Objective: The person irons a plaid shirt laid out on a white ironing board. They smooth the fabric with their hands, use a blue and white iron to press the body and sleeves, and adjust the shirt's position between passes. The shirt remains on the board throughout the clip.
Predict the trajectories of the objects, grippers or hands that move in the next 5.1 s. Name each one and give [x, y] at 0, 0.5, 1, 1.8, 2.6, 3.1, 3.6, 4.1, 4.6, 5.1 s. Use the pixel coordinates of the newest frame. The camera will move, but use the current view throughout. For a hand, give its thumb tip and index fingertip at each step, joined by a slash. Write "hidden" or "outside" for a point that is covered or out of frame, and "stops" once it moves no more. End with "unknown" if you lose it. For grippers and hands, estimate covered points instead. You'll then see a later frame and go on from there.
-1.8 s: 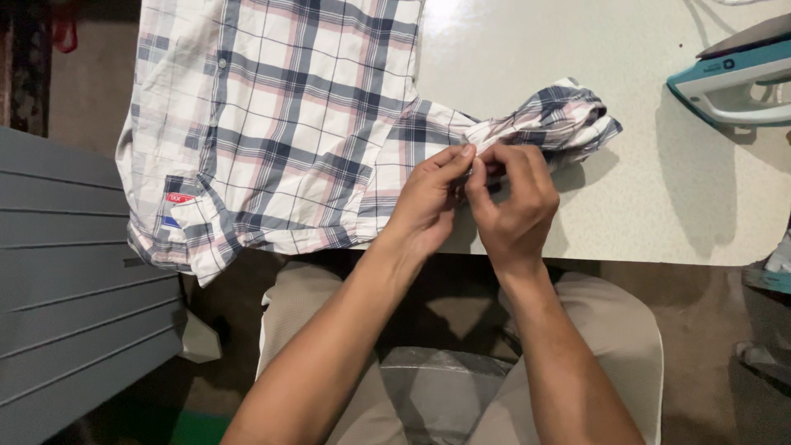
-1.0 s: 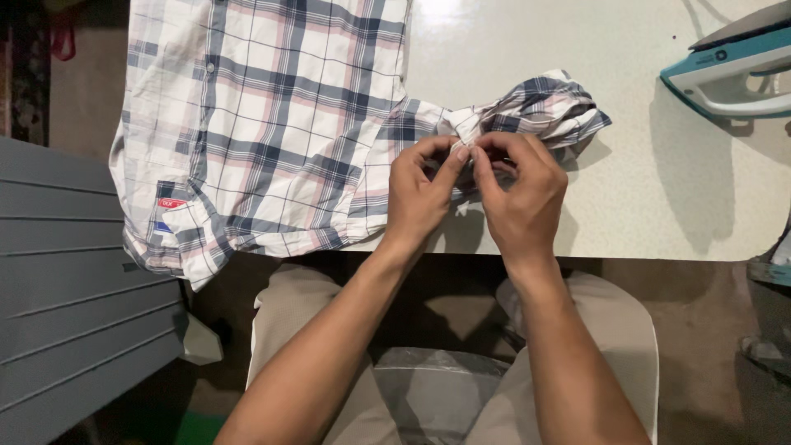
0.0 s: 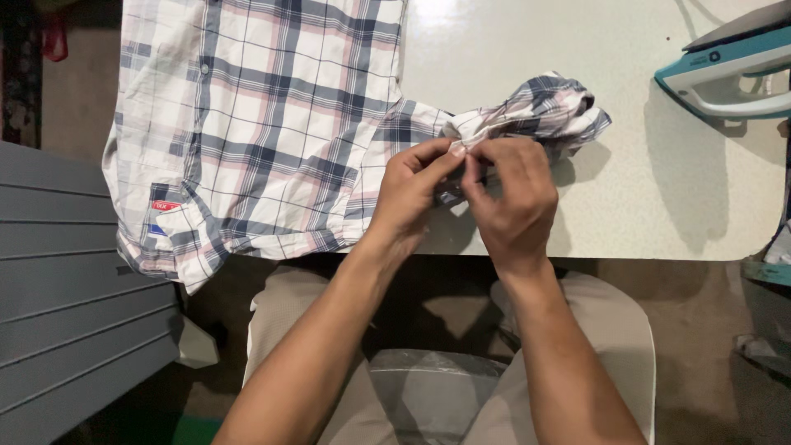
left hand: [457, 151]/[467, 147] [448, 153]/[462, 149] [463, 148]/[468, 138] [473, 167]/[475, 132] [455, 147]/[470, 129] [451, 140]/[444, 122] [442, 135]/[423, 114] [434, 131]/[434, 116] [440, 131]/[437, 118] [443, 152]/[426, 160]
right hand: [471, 158]/[482, 149] [462, 158]/[473, 150] [480, 141]/[481, 132] [499, 149]/[513, 116] [506, 150]/[517, 116] [501, 154]/[505, 132] [493, 166]/[508, 132] [478, 174]/[497, 130] [494, 152]/[500, 125] [486, 165]/[491, 148]

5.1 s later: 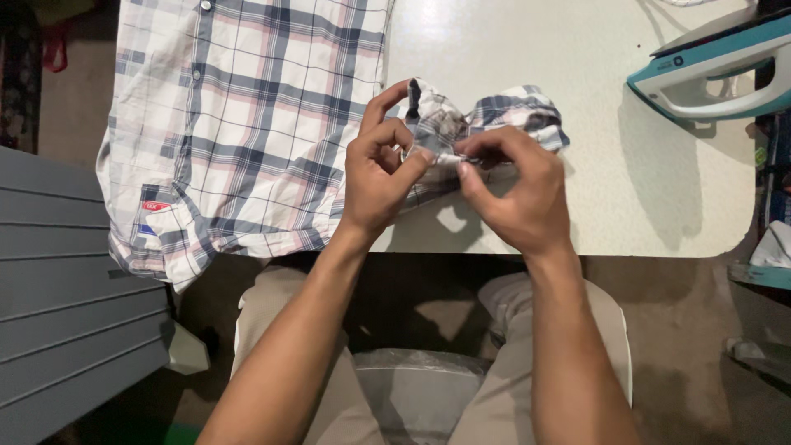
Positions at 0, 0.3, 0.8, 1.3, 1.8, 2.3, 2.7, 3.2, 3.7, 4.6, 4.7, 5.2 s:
plaid shirt: [276, 133] [276, 132] [270, 133] [275, 136] [273, 136] [310, 139] [320, 132] [327, 122] [327, 113] [313, 120] stops
left hand: [425, 155]/[409, 163] [429, 169]/[412, 171] [452, 152]/[458, 148] [459, 157]/[452, 166] [430, 135]/[437, 134] [410, 156]/[413, 134] [410, 188]/[405, 122] [416, 197]/[401, 124] [410, 198]/[400, 125] [433, 191]/[417, 116] stops
right hand: [465, 167]/[470, 151] [474, 160]/[488, 130] [485, 137]/[493, 136] [501, 128]/[507, 132] [438, 191]/[474, 132] outside [761, 187]/outside [624, 156]/[657, 118] [718, 183]/[767, 160] [700, 185]/[723, 151] [695, 190]/[718, 152] [573, 174]/[608, 122]

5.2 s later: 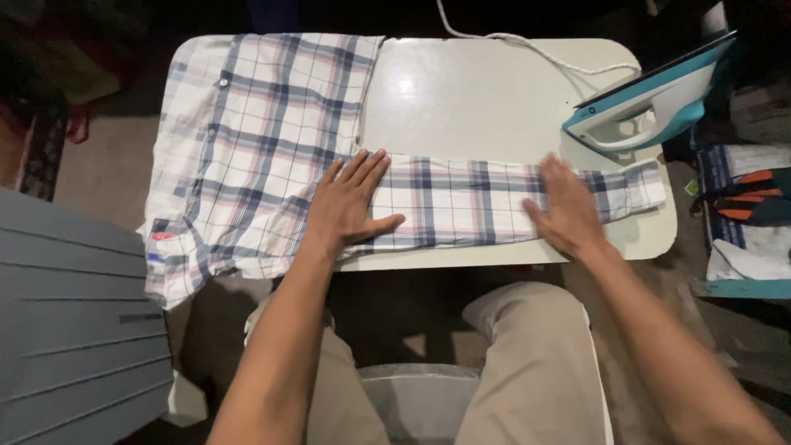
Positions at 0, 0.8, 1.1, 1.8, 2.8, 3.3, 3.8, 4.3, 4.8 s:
left hand: [403, 221]/[385, 160] [403, 226]/[383, 161] [398, 242]/[373, 163] [364, 206]/[360, 168] [357, 267]/[361, 197] [349, 284]/[343, 194] [346, 282]/[354, 196] [386, 245]/[369, 186] [392, 263]/[373, 194]
right hand: [521, 200]/[544, 157] [588, 203]/[621, 167] [589, 202]/[630, 165] [593, 205]/[638, 167] [609, 196]/[645, 162] stops

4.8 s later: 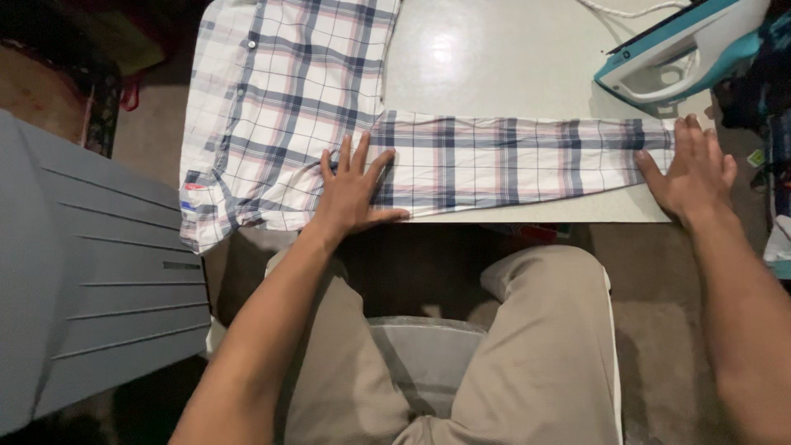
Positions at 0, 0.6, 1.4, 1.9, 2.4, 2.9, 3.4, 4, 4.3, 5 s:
blue and white iron: [680, 54] [680, 54] [680, 54] [694, 53] [664, 7] [477, 164] [454, 145] [458, 153] [480, 146] [494, 162]
left hand: [408, 221]/[391, 151] [403, 228]/[375, 146] [401, 226]/[378, 144] [404, 226]/[380, 143] [407, 228]/[379, 145] [404, 226]/[366, 140] stops
right hand: [638, 157]/[683, 120] [642, 159]/[689, 121] [642, 161]/[693, 120] [686, 92]/[748, 58] [658, 19]/outside [455, 160]/[504, 143] [428, 137]/[483, 131] [435, 135]/[487, 141] [457, 124]/[504, 137] [464, 150]/[516, 148]

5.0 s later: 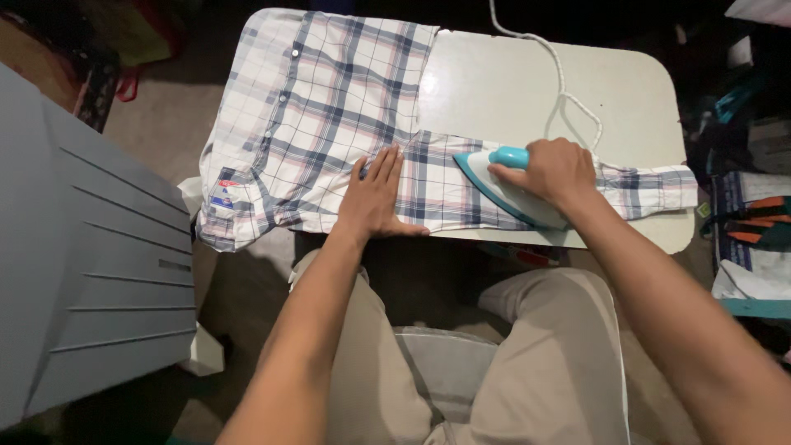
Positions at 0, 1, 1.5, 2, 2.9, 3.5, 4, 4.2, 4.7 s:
blue and white iron: [517, 183] [496, 206] [488, 193] [482, 198] [452, 204] [470, 184] [473, 176] [475, 175] [510, 187]
left hand: [426, 237]/[395, 154] [365, 209]/[352, 142] [366, 226]/[348, 153] [365, 227]/[349, 155] [364, 233]/[348, 155] stops
right hand: [488, 171]/[532, 174] [478, 208]/[515, 195] [470, 198]/[509, 186] [460, 204]/[501, 193] [426, 205]/[468, 195] [442, 166]/[479, 177] [444, 152]/[481, 167] [446, 150]/[483, 164] [486, 164]/[522, 172]

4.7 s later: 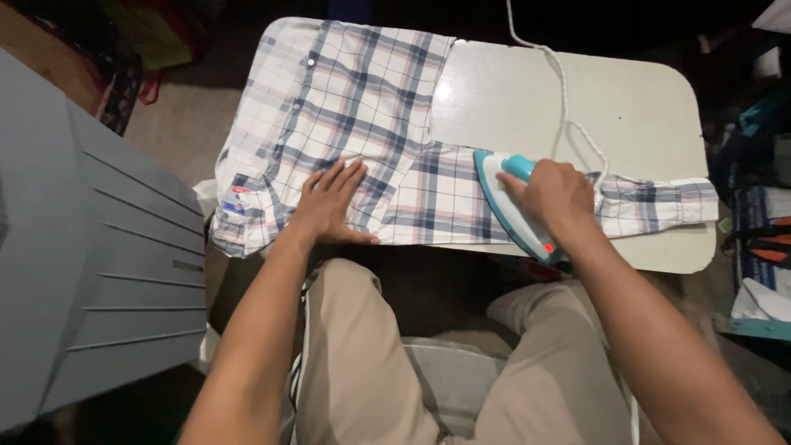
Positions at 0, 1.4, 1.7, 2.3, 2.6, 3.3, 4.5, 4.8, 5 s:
plaid shirt: [363, 142] [362, 141] [359, 141] [357, 131] [357, 130] [359, 130] [353, 129] [357, 135] [364, 133]
blue and white iron: [524, 201] [491, 224] [462, 228] [488, 212] [493, 203] [496, 215] [436, 218] [442, 218] [425, 202]
left hand: [374, 247]/[361, 167] [370, 243]/[359, 161] [364, 247]/[359, 160] [421, 165]/[435, 141] [417, 161]/[433, 138] [349, 205]/[358, 157] [344, 238]/[355, 151] [346, 238]/[351, 147] [343, 239]/[350, 146]
right hand: [500, 178]/[537, 187] [472, 228]/[505, 213] [446, 231]/[477, 216] [473, 214]/[505, 198] [478, 209]/[512, 192] [480, 219]/[517, 202] [417, 222]/[455, 202] [421, 208]/[462, 199] [402, 198]/[443, 187]

